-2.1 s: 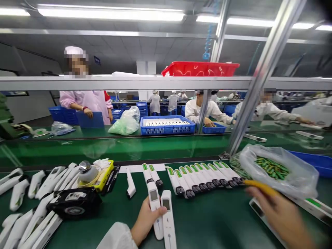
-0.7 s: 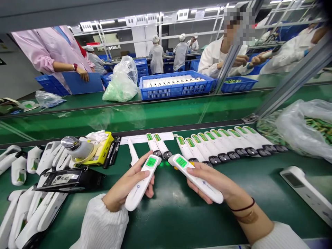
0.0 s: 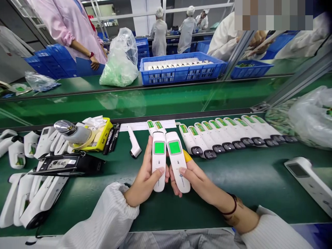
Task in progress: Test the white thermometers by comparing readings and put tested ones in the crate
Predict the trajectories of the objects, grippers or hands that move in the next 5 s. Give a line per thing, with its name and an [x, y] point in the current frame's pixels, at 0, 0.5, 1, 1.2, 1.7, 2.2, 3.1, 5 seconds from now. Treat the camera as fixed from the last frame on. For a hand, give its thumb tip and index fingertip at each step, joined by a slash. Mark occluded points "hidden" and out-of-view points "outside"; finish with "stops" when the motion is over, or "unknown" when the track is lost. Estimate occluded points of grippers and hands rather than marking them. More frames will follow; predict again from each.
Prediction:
white infrared thermometer: [159, 162] [162, 162] [153, 160] [153, 162] [153, 162] [156, 163] [161, 164] [197, 89]
white infrared thermometer: [178, 162] [180, 160] [167, 160] [167, 162] [167, 161] [170, 162] [178, 163] [209, 85]
yellow-handled screwdriver: [187, 156] [189, 155] [179, 165] [178, 170] hidden hidden hidden [191, 95]
left hand: [164, 166]/[150, 138] [164, 166]/[152, 139] [167, 165]/[139, 137] [167, 166]/[141, 137] [167, 165]/[143, 139] [170, 167]/[145, 139] [161, 164]/[150, 138] unknown
right hand: [178, 167]/[172, 173] [177, 165]/[173, 159] [166, 170]/[164, 175] [163, 176]/[169, 185] [158, 181]/[158, 183] [156, 186]/[160, 185] [163, 184]/[158, 171] [189, 98]/[189, 99]

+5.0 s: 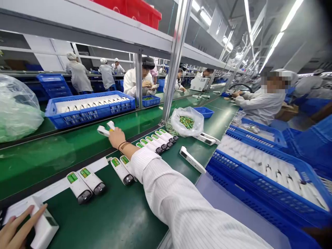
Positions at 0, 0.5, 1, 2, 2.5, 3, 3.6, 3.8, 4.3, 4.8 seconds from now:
white infrared thermometer: [104, 131] outside stops
white infrared thermometer: [112, 127] outside stops
white infrared thermometer: hidden hidden [44, 236] [49, 235] [68, 209] [56, 205] [51, 220] [56, 223] [60, 241] [57, 239]
white infrared thermometer: [192, 160] [189, 162] [185, 163] [182, 152] hidden hidden hidden [184, 153] stops
white infrared thermometer: hidden hidden [149, 113] [149, 113] [149, 113] [139, 120] [119, 133] [103, 168] [91, 214] [82, 218]
yellow-handled screwdriver: [111, 131] [147, 127] [187, 154] [186, 149] [151, 119] [141, 126] [119, 143] [105, 153] [107, 186] [103, 191]
right hand: [110, 134]/[112, 134] [145, 134]/[147, 131] [177, 160]/[178, 160] [183, 156]/[185, 155] [149, 123]/[151, 122] unknown

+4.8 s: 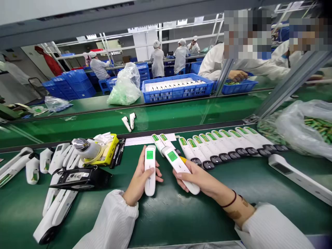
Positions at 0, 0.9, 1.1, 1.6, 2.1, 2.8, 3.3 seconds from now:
white infrared thermometer: [150, 170] [158, 172] [160, 173] [152, 168] [150, 171] [154, 172] [155, 172]
white infrared thermometer: [181, 169] [174, 167] [176, 166] [163, 165] [158, 168] [162, 168] [164, 168]
yellow-handled screwdriver: [183, 160] [181, 162] [183, 161] [175, 168] [173, 175] hidden hidden
left hand: [155, 165]/[144, 148] [161, 174]/[148, 149] [161, 175]/[150, 151] [160, 171]/[138, 150] [161, 172]/[138, 150] [164, 173]/[144, 151] [165, 175]/[145, 150]
right hand: [174, 172]/[175, 169] [174, 172]/[172, 176] [173, 172]/[170, 165] [167, 176]/[164, 183] [161, 186]/[161, 186] [155, 191]/[160, 194] [156, 192]/[157, 190]

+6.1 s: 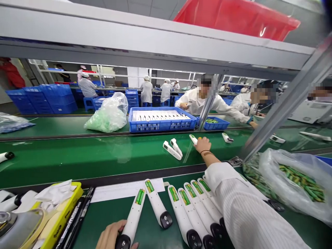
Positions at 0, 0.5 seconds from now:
right hand: [194, 144]/[198, 141] [197, 131]/[195, 134]

